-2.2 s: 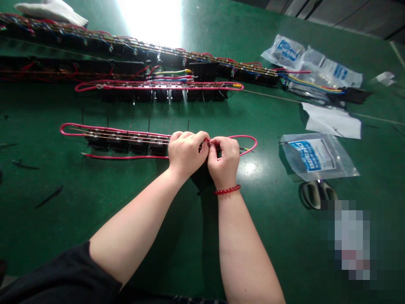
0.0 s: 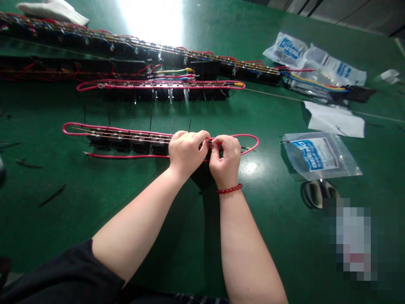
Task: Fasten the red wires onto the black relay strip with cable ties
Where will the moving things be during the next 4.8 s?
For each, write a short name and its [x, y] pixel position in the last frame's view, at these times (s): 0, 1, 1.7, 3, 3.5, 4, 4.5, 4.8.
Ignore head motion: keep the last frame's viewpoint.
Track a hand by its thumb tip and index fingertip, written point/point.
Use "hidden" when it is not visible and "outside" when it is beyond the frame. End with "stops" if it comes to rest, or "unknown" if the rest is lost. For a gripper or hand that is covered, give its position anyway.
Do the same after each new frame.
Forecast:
right hand: [215, 143]/[212, 145] [220, 143]/[215, 144] [218, 143]/[213, 144] [213, 146]/[206, 142] [214, 146]/[206, 135] [213, 145]/[208, 133] [214, 146]/[207, 136] [213, 146]/[207, 137]

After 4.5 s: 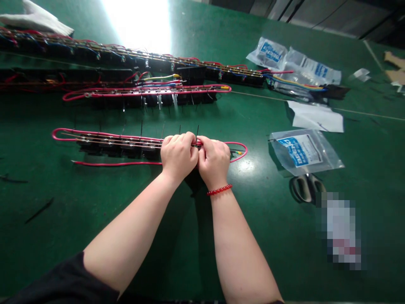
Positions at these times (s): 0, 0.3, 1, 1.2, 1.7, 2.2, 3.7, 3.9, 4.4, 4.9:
left hand: [191, 146]/[195, 145] [191, 145]/[197, 137] [191, 145]/[196, 145] [191, 146]/[196, 145] [191, 146]/[195, 145] [196, 143]/[196, 145] [195, 144]/[197, 146] [201, 147]/[201, 146] [218, 166]/[209, 142] [215, 161]/[211, 141]
right hand: [204, 148]/[197, 139] [203, 149]/[197, 140] [203, 149]/[196, 145] [203, 149]/[196, 144] [204, 149]/[197, 144] [204, 148]/[199, 143] [206, 149]/[198, 145] [211, 149]/[201, 148] [266, 143]/[265, 137] [255, 147]/[250, 143]

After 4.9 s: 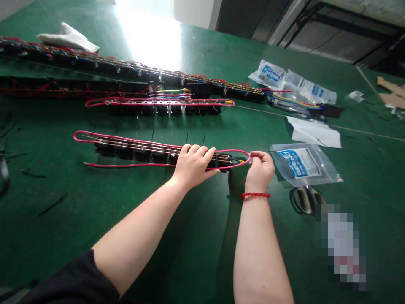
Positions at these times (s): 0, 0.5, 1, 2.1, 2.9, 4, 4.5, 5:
left hand: [218, 168]/[214, 149] [216, 165]/[212, 153] [216, 163]/[211, 154] [216, 162]/[208, 156] [216, 161]/[209, 156] [215, 157]/[202, 162] [212, 154]/[201, 163] [212, 154]/[201, 162]
right hand: [255, 158]/[251, 153] [250, 158]/[245, 155] [247, 158]/[242, 155] [233, 161]/[232, 156] [237, 155]/[238, 155] [227, 157]/[227, 153] [227, 157]/[226, 158] [237, 153]/[237, 154]

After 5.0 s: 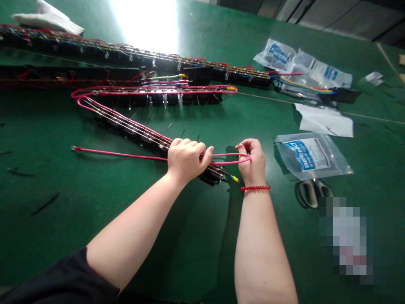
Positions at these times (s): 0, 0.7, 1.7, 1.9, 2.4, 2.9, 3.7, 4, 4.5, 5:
black relay strip with looped red wire: [158, 143] [161, 143] [155, 145] [153, 145] [150, 147] [147, 149] stops
left hand: [212, 147]/[200, 156] [220, 166]/[211, 155] [220, 164]/[211, 152] [220, 163]/[210, 151] [219, 159]/[208, 148] [216, 156]/[205, 146] stops
right hand: [240, 145]/[239, 146] [261, 140]/[260, 143] [243, 144]/[242, 147] [240, 145]/[241, 148] [236, 146]/[236, 151] [228, 150]/[228, 146] [222, 156]/[226, 144] stops

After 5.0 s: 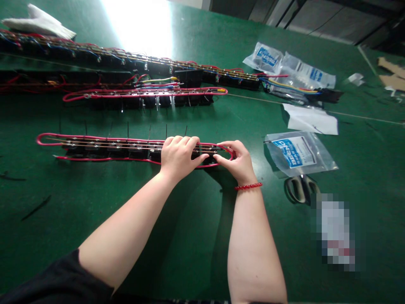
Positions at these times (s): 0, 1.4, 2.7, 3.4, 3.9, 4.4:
right hand: [214, 155]/[218, 145] [214, 155]/[217, 145] [214, 154]/[218, 145] [238, 143]/[235, 141] [237, 144]/[234, 143] [233, 144]/[230, 142]

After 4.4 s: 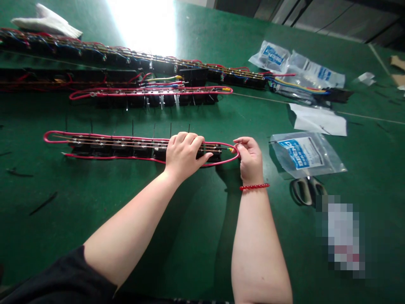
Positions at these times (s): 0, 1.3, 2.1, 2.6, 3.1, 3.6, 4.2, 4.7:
right hand: [238, 143]/[235, 142] [242, 139]/[244, 139] [243, 140]/[246, 140] [249, 141]/[252, 143] [236, 145]/[239, 145] [224, 149]/[226, 148] [219, 154]/[220, 152] [219, 154]/[220, 152]

